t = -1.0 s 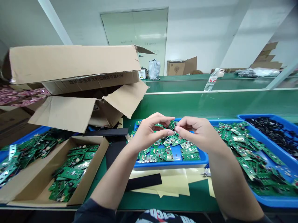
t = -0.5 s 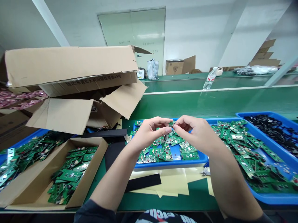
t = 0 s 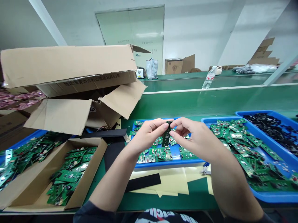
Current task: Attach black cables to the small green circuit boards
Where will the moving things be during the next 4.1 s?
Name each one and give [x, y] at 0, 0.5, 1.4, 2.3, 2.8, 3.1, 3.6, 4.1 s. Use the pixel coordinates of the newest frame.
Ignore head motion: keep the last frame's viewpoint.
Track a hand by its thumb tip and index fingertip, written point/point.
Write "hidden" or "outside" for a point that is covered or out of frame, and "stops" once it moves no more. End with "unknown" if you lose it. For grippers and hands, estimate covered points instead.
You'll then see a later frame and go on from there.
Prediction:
small green circuit board: [166, 134] [164, 132] [167, 128] [165, 132] [167, 131] [165, 129] [163, 135] [168, 123]
tiny black foam scrap: hidden hidden hidden hidden [174, 116] [173, 109] [167, 112] [173, 100]
left hand: [172, 126]/[178, 125] [167, 122]/[174, 118] [167, 125]/[171, 113] [165, 126]/[172, 117] [161, 124]/[168, 114] [160, 119]/[163, 110] [162, 124]/[164, 124] [159, 120]/[164, 111]
right hand: [173, 133]/[171, 131] [174, 127]/[168, 119] [170, 122]/[168, 123] [169, 124]/[166, 129] [176, 118]/[175, 118] [171, 130]/[172, 113] [168, 137]/[165, 115] [172, 124]/[171, 99]

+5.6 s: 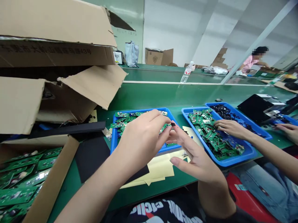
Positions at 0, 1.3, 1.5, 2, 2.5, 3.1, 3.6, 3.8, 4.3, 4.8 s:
left hand: [169, 126]/[171, 126] [158, 125]/[159, 130] [154, 122]/[154, 127] [155, 123]/[155, 126] [159, 121]/[158, 126] [164, 125]/[162, 129] [163, 123]/[160, 127] [162, 123]/[159, 127] [162, 121]/[160, 124] [164, 124]/[161, 127]
right hand: [171, 161]/[174, 126] [165, 138]/[159, 120] [160, 133]/[155, 116] [159, 133]/[157, 117] [160, 134]/[158, 117] [160, 134]/[159, 116] [159, 135]/[159, 116] [158, 137]/[159, 117] [162, 133]/[160, 116] [161, 135]/[158, 119]

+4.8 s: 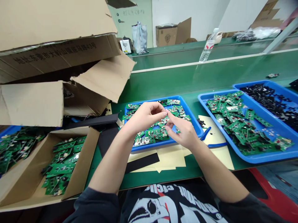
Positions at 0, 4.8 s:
left hand: [169, 115]/[166, 118] [149, 140]/[153, 135]
right hand: [168, 127]/[163, 110] [147, 149]/[146, 146]

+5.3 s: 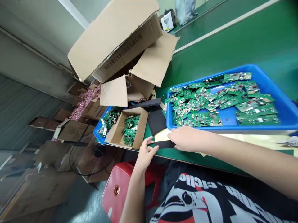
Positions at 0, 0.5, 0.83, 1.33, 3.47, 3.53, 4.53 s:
thin black cable strip: hidden hidden hidden hidden hidden [273, 80] [248, 85]
wide black foam strip: [164, 144] [163, 146] [163, 148] [200, 141] [194, 152] [207, 139] [207, 139]
left hand: [158, 146]/[154, 138] [158, 147]/[153, 140] [159, 148]/[154, 141] [162, 150]/[158, 148] [160, 141]/[162, 137] [161, 135]/[162, 130] [198, 150]/[210, 132]
right hand: [176, 144]/[173, 142] [175, 146]/[172, 144] [174, 143]/[173, 144] [161, 145]/[161, 147] unknown

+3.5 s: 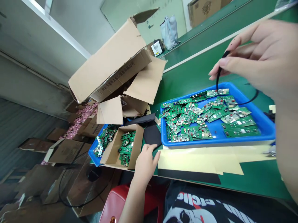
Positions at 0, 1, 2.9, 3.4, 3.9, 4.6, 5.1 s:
small green circuit board: hidden hidden hidden [166, 102] [165, 111] [170, 113] [175, 117]
thin black cable strip: [237, 103] [220, 108] hidden hidden hidden [177, 105] [205, 108]
left hand: [157, 152]/[159, 147] [195, 166]/[203, 147] unknown
right hand: [218, 66]/[228, 57] [199, 81]/[203, 73] unknown

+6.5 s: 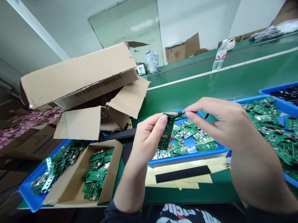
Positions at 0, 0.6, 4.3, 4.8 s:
small green circuit board: [166, 131] [177, 140] [157, 124] [159, 125]
thin black cable strip: [206, 115] [180, 116] [180, 95] [186, 88]
left hand: [169, 116]/[179, 116] [185, 131]/[179, 148] [157, 115]/[168, 112] [158, 116]/[169, 113]
right hand: [190, 115]/[185, 121] [186, 113]/[176, 98] unknown

